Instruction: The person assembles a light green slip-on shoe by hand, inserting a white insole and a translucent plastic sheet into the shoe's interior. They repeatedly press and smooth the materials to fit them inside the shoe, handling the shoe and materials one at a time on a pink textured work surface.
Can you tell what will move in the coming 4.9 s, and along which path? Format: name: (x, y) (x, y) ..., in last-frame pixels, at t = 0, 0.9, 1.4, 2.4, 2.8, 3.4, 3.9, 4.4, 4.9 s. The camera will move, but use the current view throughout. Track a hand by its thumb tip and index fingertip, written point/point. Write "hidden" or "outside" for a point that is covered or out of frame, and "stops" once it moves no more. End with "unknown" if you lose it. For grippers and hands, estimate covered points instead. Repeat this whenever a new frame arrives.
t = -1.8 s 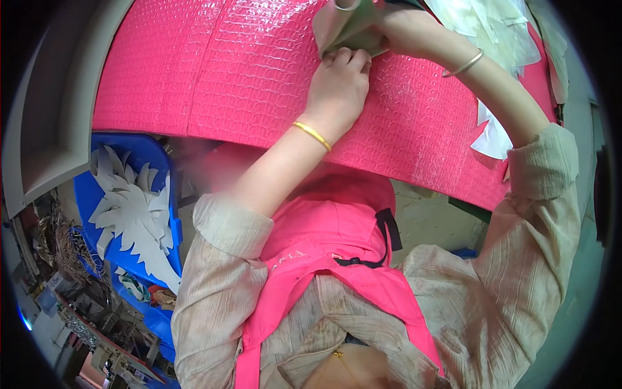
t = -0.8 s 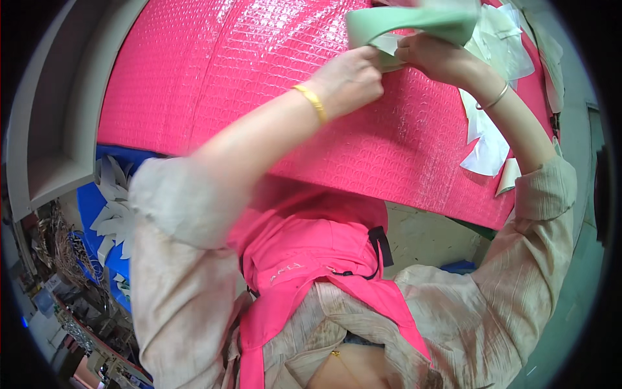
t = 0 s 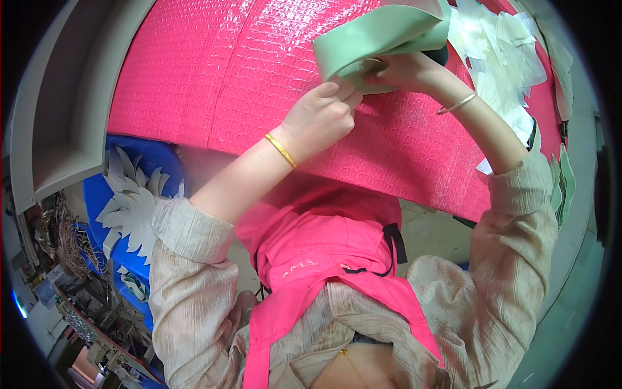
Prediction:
light green shoe upper: (379, 41) (389, 43) (378, 53) (355, 54) (356, 54) (365, 58) (375, 58) (361, 42) (358, 64)
left hand: (342, 110)/(340, 109) (356, 110)/(365, 95) (335, 131)/(339, 117) (354, 131)/(355, 100) (369, 123)/(365, 92) (383, 112)/(376, 84) (399, 106)/(385, 79) (294, 125)/(293, 107) (354, 153)/(364, 129)
right hand: (368, 77)/(363, 63) (377, 81)/(367, 67) (398, 88)/(376, 68) (356, 86)/(340, 66) (366, 63)/(355, 55) (378, 55)/(369, 46) (389, 68)/(374, 57) (318, 126)/(306, 86) (416, 159)/(417, 148)

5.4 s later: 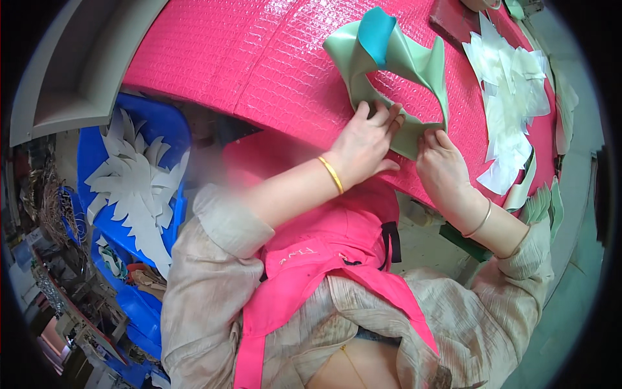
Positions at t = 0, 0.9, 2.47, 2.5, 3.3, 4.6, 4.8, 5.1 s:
light green shoe upper: (389, 76) (401, 70) (390, 102) (392, 100) (411, 135) (362, 131) (364, 136) (362, 143)
left hand: (391, 161)/(400, 117) (426, 162)/(423, 139) (391, 41)/(374, 37) (393, 39)/(376, 35) (368, 126)/(371, 120) (354, 174)/(356, 149) (354, 166)/(354, 134) (352, 160)/(352, 130)
right hand: (430, 166)/(430, 148) (437, 163)/(434, 154) (418, 113)/(412, 94) (418, 112)/(412, 94) (453, 129)/(450, 117) (372, 88)/(356, 62) (353, 106)/(342, 93) (343, 101)/(332, 87)

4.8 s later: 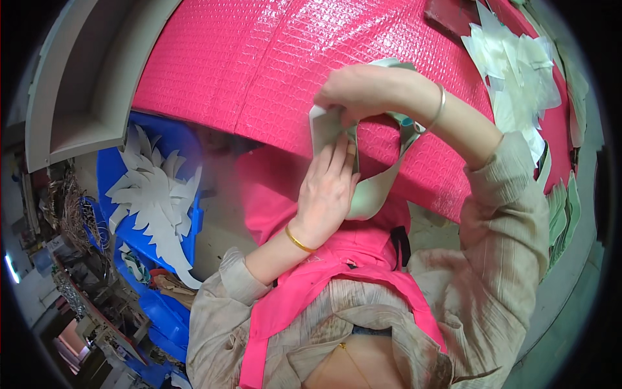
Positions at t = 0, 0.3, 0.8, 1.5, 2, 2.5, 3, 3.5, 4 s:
light green shoe upper: (362, 146) (362, 152) (367, 146) (372, 141) (400, 133) stops
left hand: (353, 176)/(351, 144) (353, 170)/(350, 140) (354, 145)/(353, 116) (367, 131)/(366, 117) (394, 166)/(398, 141) (376, 147)/(381, 118) (381, 135)/(386, 110) (383, 133)/(388, 107) (394, 127)/(398, 104)
right hand: (349, 117)/(337, 104) (340, 112)/(329, 98) (359, 98)/(348, 83) (393, 85)/(380, 79) (394, 98)/(390, 82) (387, 99)/(384, 82) (385, 95)/(385, 78) (394, 92)/(396, 76) (399, 88)/(401, 75)

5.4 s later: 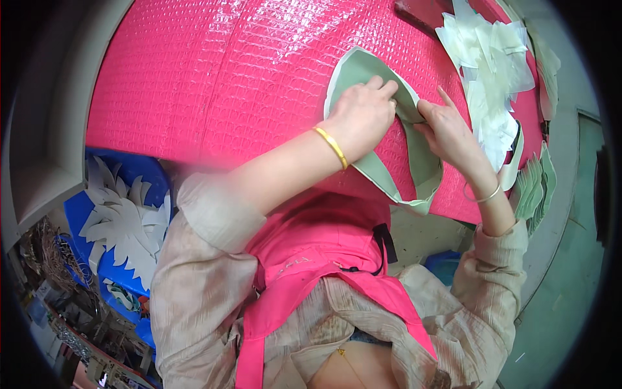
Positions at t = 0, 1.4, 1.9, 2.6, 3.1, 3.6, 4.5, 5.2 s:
light green shoe upper: (387, 128) (366, 144) (371, 134) (379, 133) (364, 141) (359, 147) (363, 155) (374, 95)
left hand: (389, 114)/(385, 108) (354, 146)/(358, 120) (362, 132)/(368, 109) (376, 134)/(383, 110) (376, 139)/(388, 123) (370, 148)/(391, 130) (308, 139)/(332, 119) (343, 73)/(354, 70)
right hand: (425, 126)/(423, 119) (378, 101)/(390, 97) (381, 97)/(390, 84) (400, 106)/(396, 80) (411, 172)/(412, 132) (407, 190)/(388, 162) (399, 109)/(399, 73) (429, 119)/(432, 97)

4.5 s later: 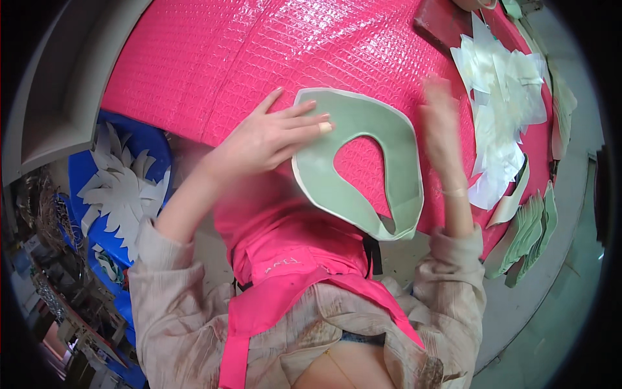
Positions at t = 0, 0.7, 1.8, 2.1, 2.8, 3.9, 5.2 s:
light green shoe upper: (360, 158) (377, 94) (370, 99) (362, 121) (394, 148) (530, 227) (530, 227)
shoe upper with white backing and green lining: (511, 196) (511, 196) (511, 196) (511, 196) (511, 196) (504, 190) (383, 149)
left hand: (309, 134)/(335, 119) (348, 72)/(360, 72) (361, 35)/(362, 44) (381, 61)/(374, 61) (348, 225)/(350, 213) (458, 226)/(464, 220) (384, 117)/(385, 107)
right hand: (403, 119)/(407, 84) (429, 129)/(435, 108) (343, 228)/(348, 201) (433, 124)/(422, 105) (471, 110)/(458, 107) (512, 211)/(523, 191) (446, 175)/(424, 150)

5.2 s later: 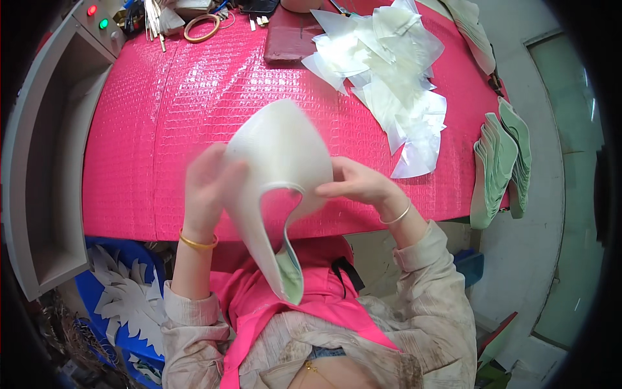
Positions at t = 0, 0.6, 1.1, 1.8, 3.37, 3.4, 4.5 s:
shoe upper with white backing and green lining: (279, 185) (236, 159) (233, 131) hidden hidden hidden hidden
translucent plastic sheet: hidden hidden hidden (412, 26) (425, 26) (426, 27) (422, 41)
left hand: (243, 167)/(243, 159) (220, 104)/(221, 85) (363, 107)/(370, 99) (399, 14)/(405, 8) (411, 24)/(411, 25) (410, 24)/(411, 25) (423, 23)/(424, 22)
right hand: (325, 178)/(304, 167) (426, 164)/(423, 160) (458, 92)/(454, 91) (422, 32)/(426, 26) (438, 3)/(429, 8) (437, 4)/(430, 7) (437, 43)/(441, 41)

